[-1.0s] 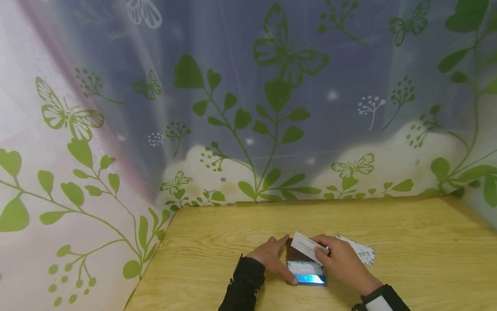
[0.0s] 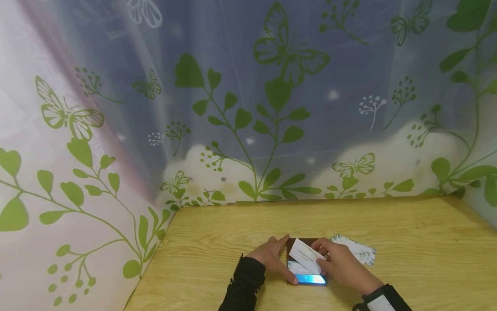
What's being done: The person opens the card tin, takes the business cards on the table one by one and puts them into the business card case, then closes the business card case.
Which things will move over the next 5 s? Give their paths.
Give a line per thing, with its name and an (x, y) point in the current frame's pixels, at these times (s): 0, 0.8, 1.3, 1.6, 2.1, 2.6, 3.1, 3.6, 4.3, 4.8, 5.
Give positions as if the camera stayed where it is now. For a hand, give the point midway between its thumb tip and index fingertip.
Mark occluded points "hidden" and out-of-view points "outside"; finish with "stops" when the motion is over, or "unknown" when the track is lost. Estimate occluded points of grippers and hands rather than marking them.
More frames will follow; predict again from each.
white business card with pale green swoosh: (308, 256) (307, 265) (307, 266) (307, 266) (307, 263) (306, 265) stops
right hand: (310, 250) (309, 258) (309, 258) (309, 259) (310, 256) (308, 258) (309, 260) (309, 260) (310, 261) (310, 261) (313, 254)

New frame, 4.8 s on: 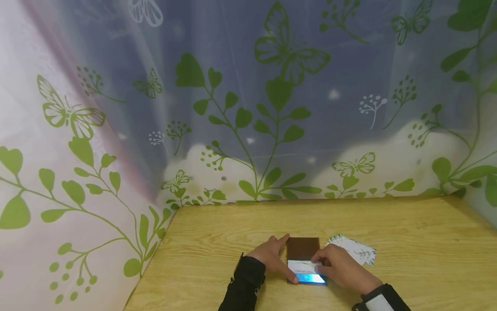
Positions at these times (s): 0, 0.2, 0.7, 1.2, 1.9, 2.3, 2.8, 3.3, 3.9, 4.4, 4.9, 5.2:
white business card with leafy corners: (354, 250) (354, 250) (336, 247) (336, 246) (332, 243) (328, 243) (321, 243) (314, 243) (313, 241) (311, 244) (308, 250) (307, 255)
right hand: (310, 260) (313, 253) (338, 247) (336, 243) (331, 241) (325, 242) (320, 244) (317, 245) (315, 243) (312, 244) (310, 249) (311, 252)

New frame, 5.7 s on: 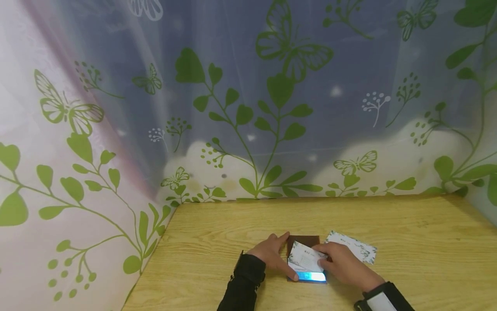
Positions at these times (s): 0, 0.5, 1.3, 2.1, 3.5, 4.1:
white business card with leafy border: (353, 247) (353, 247) (353, 247) (353, 247) (328, 240) (323, 238)
right hand: (311, 252) (309, 254) (308, 259) (321, 243) (329, 231) (325, 228)

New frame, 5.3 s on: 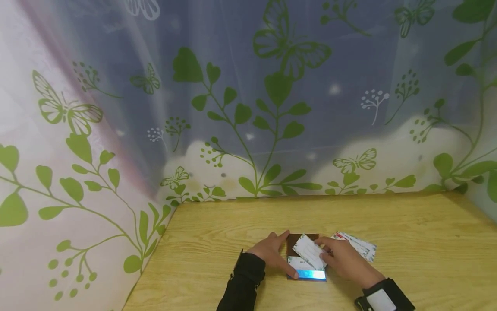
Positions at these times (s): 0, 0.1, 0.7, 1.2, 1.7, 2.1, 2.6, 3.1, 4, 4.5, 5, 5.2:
white business card with leafy border: (309, 251) (309, 252) (307, 257) (306, 259) stops
white business card with leafy border: hidden hidden hidden hidden hidden hidden hidden hidden (332, 245) (325, 238) (315, 243) (313, 242)
right hand: (313, 244) (312, 245) (310, 249) (309, 251) (308, 254) (307, 256) (306, 257) (333, 242) (335, 235) (326, 227) (317, 234) (315, 236)

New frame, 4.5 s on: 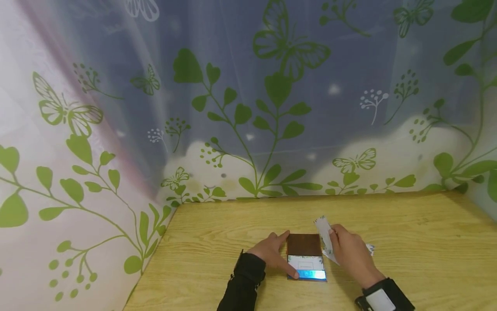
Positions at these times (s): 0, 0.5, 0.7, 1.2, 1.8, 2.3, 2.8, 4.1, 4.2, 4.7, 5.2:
white business card with leafy border: (325, 238) (315, 243) (313, 242) (310, 248) (308, 255) (307, 257) (306, 261) stops
right hand: (326, 227) (317, 234) (316, 236) (314, 243) (313, 248) (310, 250) (310, 254) (309, 253) (311, 248) (333, 244) (335, 240)

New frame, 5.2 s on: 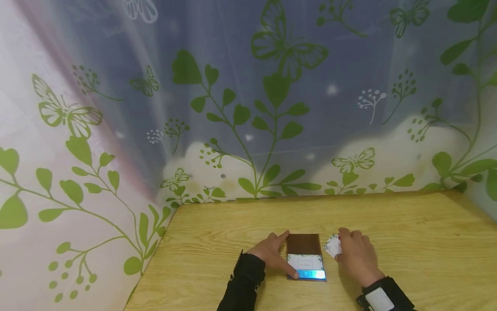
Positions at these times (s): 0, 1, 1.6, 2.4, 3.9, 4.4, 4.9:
white business card with red flowers: hidden (330, 235) (324, 232) (312, 243) (308, 255) (308, 258) (307, 261)
right hand: (335, 239) (330, 233) (323, 231) (313, 239) (312, 250) (311, 252) (309, 253)

